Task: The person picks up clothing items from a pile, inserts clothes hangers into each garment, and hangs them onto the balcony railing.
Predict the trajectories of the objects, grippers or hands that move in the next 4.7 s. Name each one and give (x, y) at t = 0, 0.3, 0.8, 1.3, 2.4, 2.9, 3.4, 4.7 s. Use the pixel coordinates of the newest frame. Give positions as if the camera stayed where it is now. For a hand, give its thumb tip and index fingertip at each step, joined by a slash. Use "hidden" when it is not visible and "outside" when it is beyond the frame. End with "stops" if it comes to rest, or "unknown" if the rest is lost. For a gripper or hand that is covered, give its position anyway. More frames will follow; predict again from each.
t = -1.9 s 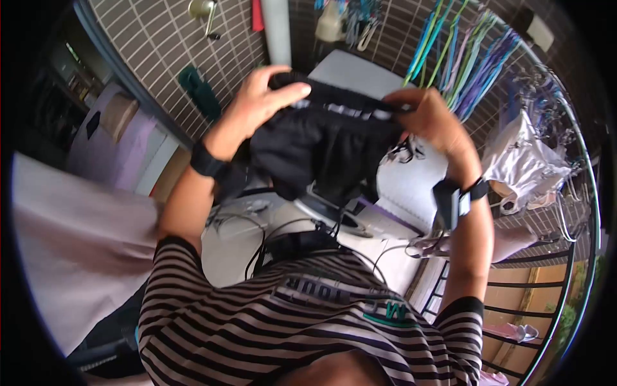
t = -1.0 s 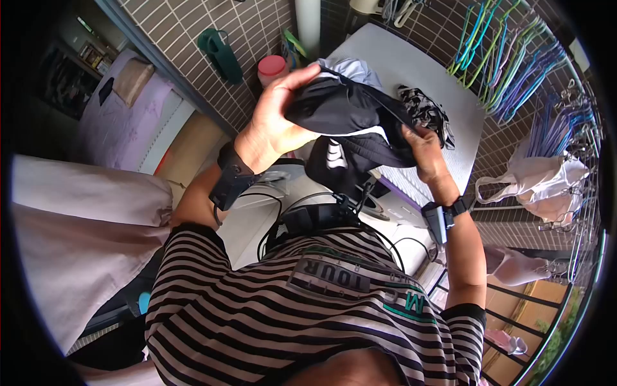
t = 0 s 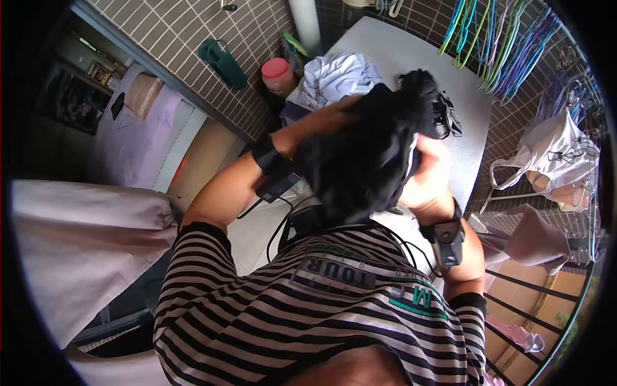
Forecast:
black shorts with white trim: (364, 150) (400, 166) (407, 204) (388, 118) (439, 121) (471, 144) (420, 166) (430, 104)
left hand: (355, 127)/(375, 114) (337, 135)/(359, 122) (333, 191)/(334, 180) (314, 145)/(324, 115) (352, 73)/(352, 68) (326, 63)/(322, 50) (324, 87)/(327, 80) (389, 33)/(408, 9)
right hand: (418, 152)/(392, 118) (413, 152)/(405, 125) (435, 195)/(426, 183) (465, 173)/(459, 163) (509, 134)/(499, 117) (508, 133)/(512, 136) (479, 160)/(484, 157) (532, 108)/(531, 75)

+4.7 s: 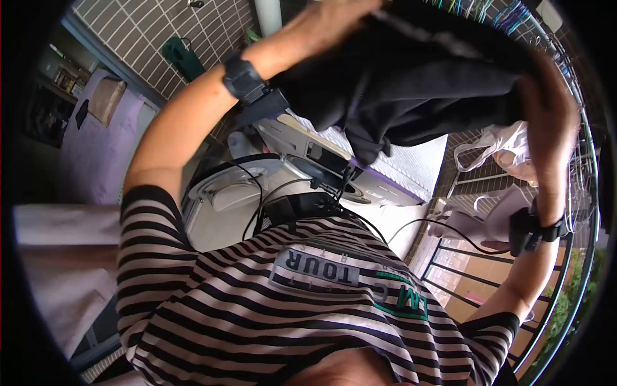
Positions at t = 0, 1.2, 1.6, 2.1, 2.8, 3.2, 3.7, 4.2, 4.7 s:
black shorts with white trim: (405, 82) (413, 172) (421, 141) (404, 151) (437, 137) stops
purple patterned underwear: (338, 105) (338, 105) (332, 98) (328, 92) (310, 83) (304, 68) (367, 93) (370, 110) (369, 103)
black-and-white patterned garment: (389, 85) (389, 85) (389, 85) (389, 85) (381, 91) (393, 100) stops
left hand: (360, 22)/(379, 0) (346, 146)/(350, 139) (354, 129)/(359, 122) (324, 78)/(323, 77) (284, 73)/(291, 69) (293, 51)/(307, 47) (267, 79)/(275, 76) (320, 104)/(324, 103) (318, 107)/(324, 105)
right hand: (499, 88)/(498, 58) (484, 151)/(471, 137) (474, 134)/(463, 120) (428, 172)/(423, 155) (417, 88)/(415, 86) (326, 107)/(339, 81) (407, 114)/(404, 108) (496, 28)/(493, 25) (501, 32)/(495, 34)

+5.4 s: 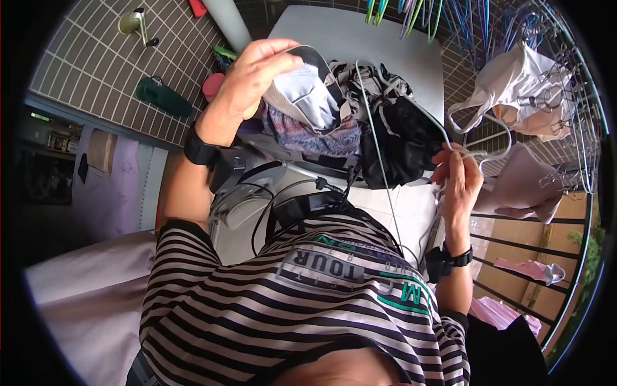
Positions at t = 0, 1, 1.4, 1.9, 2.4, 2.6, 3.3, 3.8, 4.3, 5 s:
purple patterned underwear: (308, 111) (298, 118) (333, 110) (353, 144) (373, 130) (378, 131) (448, 270) (530, 245) hidden hidden
white clothes hanger: (413, 150) (370, 68) (381, 88) (420, 100) (414, 76) (412, 72) (477, 254) (546, 250) hidden hidden
left hand: (295, 60)/(307, 55) (218, 33)/(231, 24) (231, 52)/(238, 38) (309, 83)/(310, 63) (290, 60)/(290, 55) (293, 61)/(292, 59) (398, 214)/(419, 195) (420, 201)/(433, 190) (385, 177)/(394, 165) (390, 116)/(394, 111)
right hand: (457, 150)/(443, 149) (440, 78)/(426, 96) (431, 86)/(435, 102) (447, 87)/(444, 100) (460, 142)/(463, 121) (468, 159)/(471, 151) (486, 316)/(482, 319) (537, 260)/(534, 260) (548, 207)/(549, 210) (447, 250)/(444, 246)

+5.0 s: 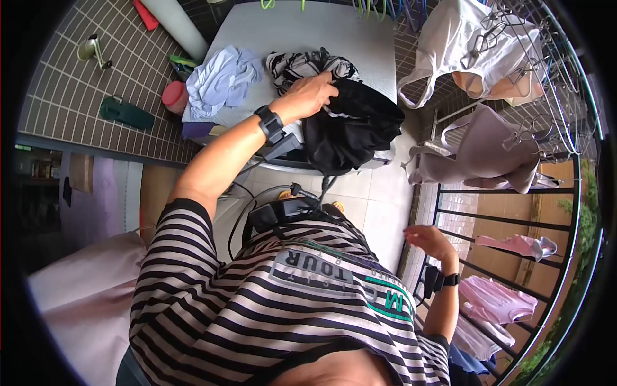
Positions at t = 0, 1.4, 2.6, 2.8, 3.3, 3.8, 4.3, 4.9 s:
black shorts with white trim: (351, 125) (156, 159) (211, 144) (226, 133) (226, 134) (235, 169) (234, 167) (252, 167)
black clothes hanger: hidden outside (218, 34) (225, 36) (231, 33) (184, 84) (221, 102) (259, 81)
left hand: (328, 100)/(332, 93) (129, 153)/(130, 142) (142, 98)/(146, 89) (152, 98)/(152, 90) (158, 117)/(161, 101) (186, 154)/(194, 126) (177, 158)/(175, 129) (205, 154)/(184, 127)
right hand: (413, 234)/(409, 230) outside (265, 13)/(264, 31) (253, 18)/(261, 27) outside/(272, 4) (200, 78)/(215, 74) (242, 99)/(260, 100) (229, 96)/(256, 91)

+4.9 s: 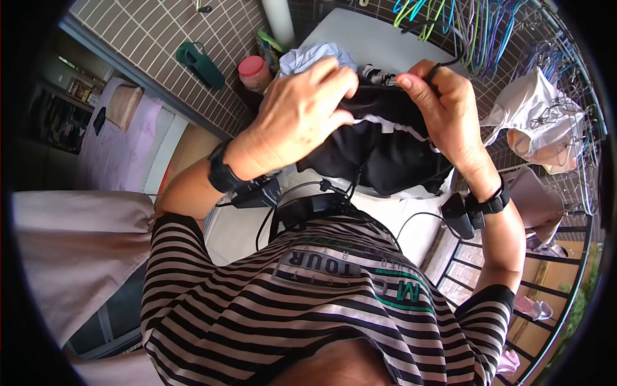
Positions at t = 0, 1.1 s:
black shorts with white trim: (378, 145) (377, 161)
black clothes hanger: (424, 82) (394, 129)
left hand: (342, 117)/(344, 84) (337, 138)/(334, 111)
right hand: (401, 81)/(413, 88) (429, 180)/(430, 171)

